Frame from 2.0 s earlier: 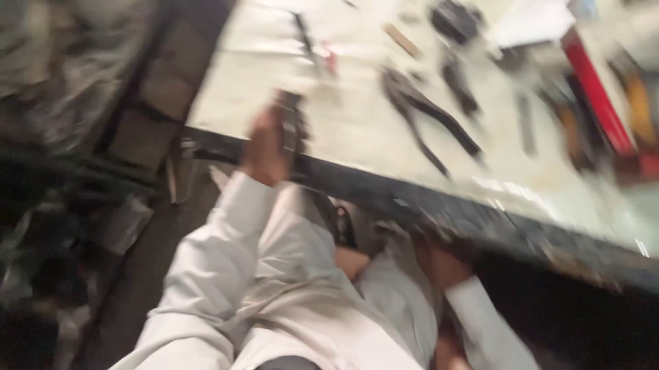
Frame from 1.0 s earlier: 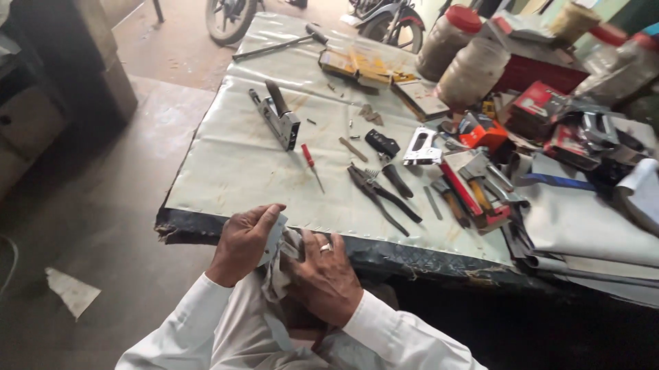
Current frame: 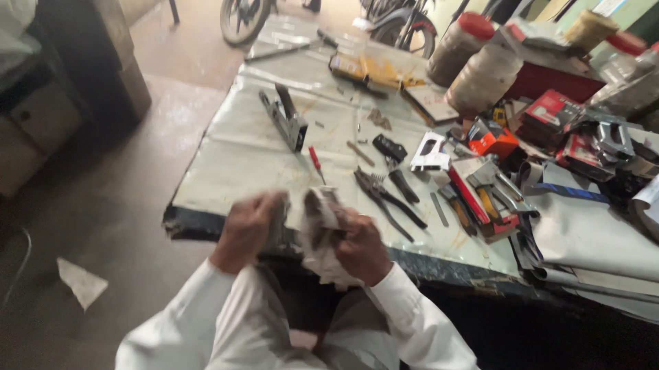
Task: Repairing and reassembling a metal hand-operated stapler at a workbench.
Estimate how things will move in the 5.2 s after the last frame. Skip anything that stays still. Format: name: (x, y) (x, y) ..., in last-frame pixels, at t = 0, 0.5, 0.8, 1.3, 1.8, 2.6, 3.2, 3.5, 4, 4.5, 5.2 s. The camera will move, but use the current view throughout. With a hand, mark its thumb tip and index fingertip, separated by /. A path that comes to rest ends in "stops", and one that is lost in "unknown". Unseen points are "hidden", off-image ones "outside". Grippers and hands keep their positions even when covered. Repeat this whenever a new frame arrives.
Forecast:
stained white rag: (322, 236) (314, 252) (292, 280) (304, 271) (303, 276) (297, 274) (306, 283) (298, 271) (349, 235) (360, 223) (360, 223)
metal stapler cover plate: (278, 221) (287, 210) (292, 203) (300, 191) (253, 198) (288, 210) (295, 204) (276, 197) (247, 187) (296, 183) (327, 171)
metal staple gun with black lever: (285, 120) (285, 120) (285, 120) (285, 120) (285, 120) (285, 120) (285, 120) (285, 120) (285, 120) (285, 120) (288, 135)
left hand: (281, 197)/(293, 202) (304, 188)/(303, 187) (299, 171)/(296, 176) (296, 179)/(296, 182) (223, 166)/(245, 181) (275, 185)/(283, 189) (289, 178)/(293, 177) (281, 175)/(288, 175) (217, 154)/(235, 159) (266, 165)/(290, 170) (277, 134)/(271, 121)
right hand: (328, 233)/(318, 214) (313, 240)/(306, 217) (291, 260)/(282, 242) (303, 248)/(296, 225) (311, 248)/(303, 240) (289, 246)/(282, 238) (293, 252)/(284, 230) (292, 246)/(281, 215) (352, 186)/(368, 157) (296, 204)/(301, 190) (328, 171)/(334, 158)

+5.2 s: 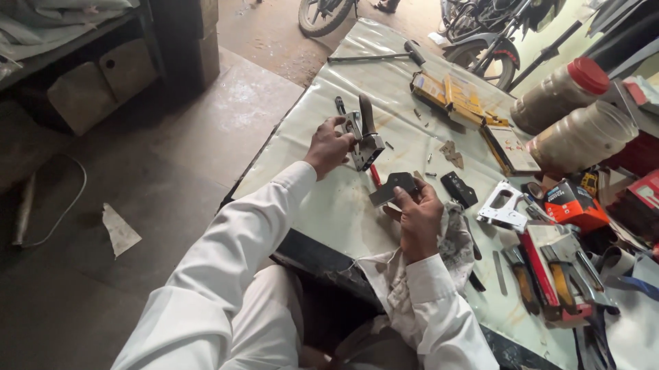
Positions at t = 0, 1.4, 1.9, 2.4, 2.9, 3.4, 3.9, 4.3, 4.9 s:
metal stapler cover plate: (395, 188) (377, 155) (378, 156) (380, 155) (382, 156) (384, 158) (386, 162) (378, 165) (380, 171)
metal staple gun with black lever: (359, 138) (363, 134) (363, 135) (363, 139) (360, 139) (355, 137) (356, 145) (348, 150) (350, 157)
left hand: (352, 135)/(346, 120) (365, 130)/(347, 117) (366, 130)/(341, 112) (368, 128)/(355, 111) (371, 134)/(352, 119) (370, 148)/(353, 109) (370, 186)/(355, 155) (367, 192)/(350, 175) (377, 201)/(355, 181)
right hand: (398, 188)/(405, 176) (377, 163)/(389, 156) (379, 158)/(391, 154) (379, 158)/(384, 154) (386, 155)/(389, 150) (387, 157)/(388, 152) (392, 160)/(388, 156) (385, 162)/(380, 156) (394, 156)/(388, 149)

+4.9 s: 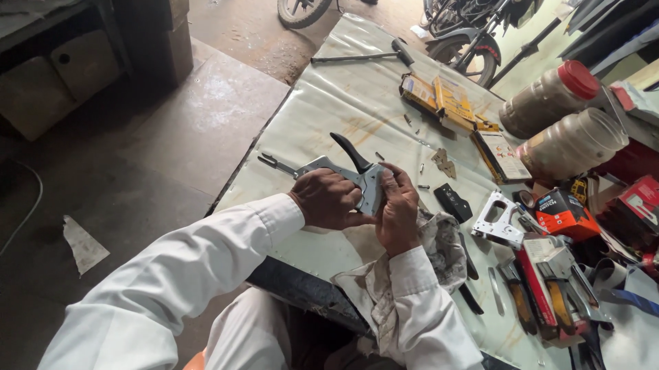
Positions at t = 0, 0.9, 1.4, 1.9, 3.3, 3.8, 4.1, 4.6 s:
metal stapler cover plate: (372, 188) (373, 193) (376, 196) (378, 185) (355, 161) (353, 153) stops
metal staple gun with black lever: (340, 175) (342, 182) (343, 178) (350, 161) (326, 148) (323, 142) stops
small red screwdriver: (371, 214) (371, 214) (371, 214) (371, 214) (365, 194) (381, 180) (371, 179) hidden
left hand: (370, 223)/(345, 200) (371, 229)/(349, 205) (373, 225)/(349, 204) (368, 217)/(357, 184) (349, 192)/(336, 175) (347, 184)/(333, 166) stops
right hand: (387, 172)/(380, 163) (389, 164)/(377, 176) (398, 167)/(382, 177) (404, 168)/(391, 165) (370, 193)/(373, 190) (385, 179)/(395, 172) (373, 182)/(380, 177) (360, 191)/(359, 182)

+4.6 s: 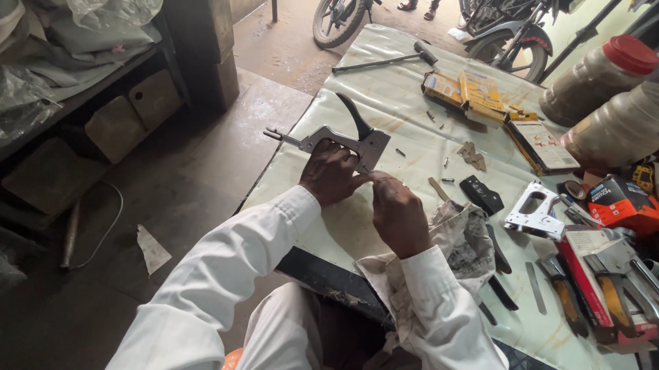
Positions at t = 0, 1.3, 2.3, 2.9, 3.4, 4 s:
small red screwdriver: hidden (373, 182) (401, 170) (388, 181) (384, 182) (400, 218)
right hand: (377, 186)/(374, 178) (370, 179)/(375, 179) (394, 168)/(399, 163) (386, 178)/(390, 174) (383, 180)/(386, 176) (398, 162)/(396, 162)

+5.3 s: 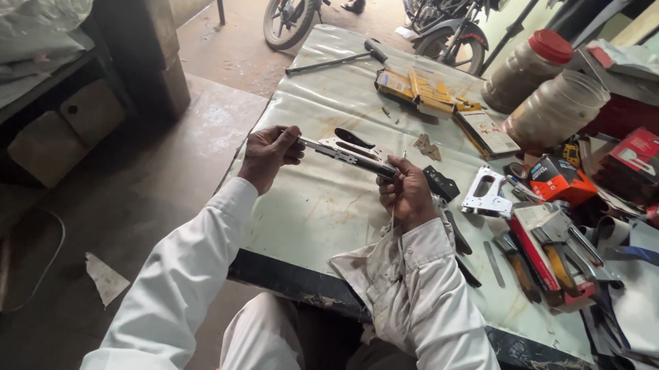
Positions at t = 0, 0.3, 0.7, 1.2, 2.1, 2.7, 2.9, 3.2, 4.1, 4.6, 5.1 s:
metal stapler cover plate: (383, 164) (381, 164) (379, 162) (383, 160) (356, 171) (356, 164) (356, 164) (357, 167) (354, 179) (344, 189) (339, 186)
metal staple gun with black lever: (348, 153) (348, 154) (346, 152) (349, 148) (321, 155) (319, 152) (320, 152) (321, 153) (329, 158) (320, 164) (318, 162)
small red screwdriver: (393, 213) (393, 211) (390, 215) (390, 206) hidden hidden hidden hidden hidden (388, 228) (390, 215)
left hand: (293, 129)/(298, 136) (297, 133)/(303, 141) (293, 131)/(301, 138) (289, 128)/(300, 139) (320, 137)/(321, 139) (319, 137)/(320, 134) (317, 136)/(319, 135) (320, 137)/(319, 138) (327, 142)/(315, 154) (310, 132)/(309, 154) (303, 128)/(311, 143)
right hand: (392, 156)/(394, 170) (391, 154)/(390, 169) (390, 151)/(390, 167) (393, 147)/(391, 163) (369, 184)/(362, 164) (354, 173)/(365, 157) (354, 173)/(365, 157) (355, 176)/(366, 158) (364, 177)/(375, 153) (359, 187)/(359, 167) (384, 178)/(380, 162)

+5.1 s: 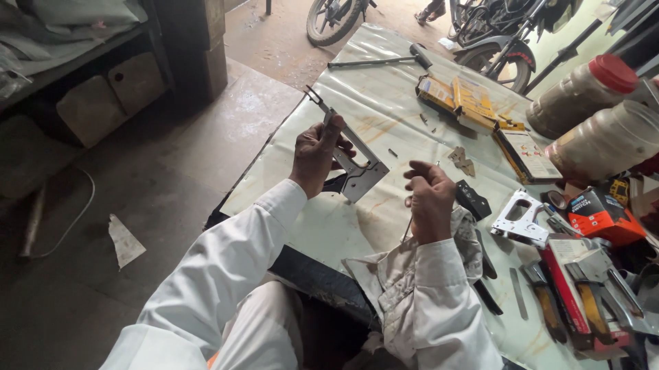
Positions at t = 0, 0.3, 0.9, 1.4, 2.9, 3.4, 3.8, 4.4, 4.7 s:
metal stapler cover plate: (364, 182) (364, 179) (363, 172) (363, 167) (358, 166) (363, 162) (361, 157) (371, 153) (365, 156)
metal staple gun with black lever: (347, 155) (347, 152) (345, 145) (344, 140) (349, 151) (353, 154) (354, 150) (362, 155) (357, 152)
small red screwdriver: (410, 218) (407, 196) (401, 190) (411, 170) (397, 186) (395, 195) (392, 191) (374, 177) (377, 186)
left hand: (338, 119)/(343, 136) (330, 114)/(338, 129) (321, 107)/(332, 123) (315, 106)/(327, 121) (357, 141)/(350, 143) (362, 152)/(351, 153) (357, 149)/(347, 152) (363, 160)/(360, 158) (361, 158)/(360, 156)
right hand: (409, 180)/(407, 164) (420, 174)/(414, 159) (405, 175)/(411, 162) (424, 174)/(434, 173) (402, 190)/(397, 188) (401, 204)/(397, 197) (395, 197)/(399, 189) (365, 177)/(374, 179) (371, 186)/(378, 183)

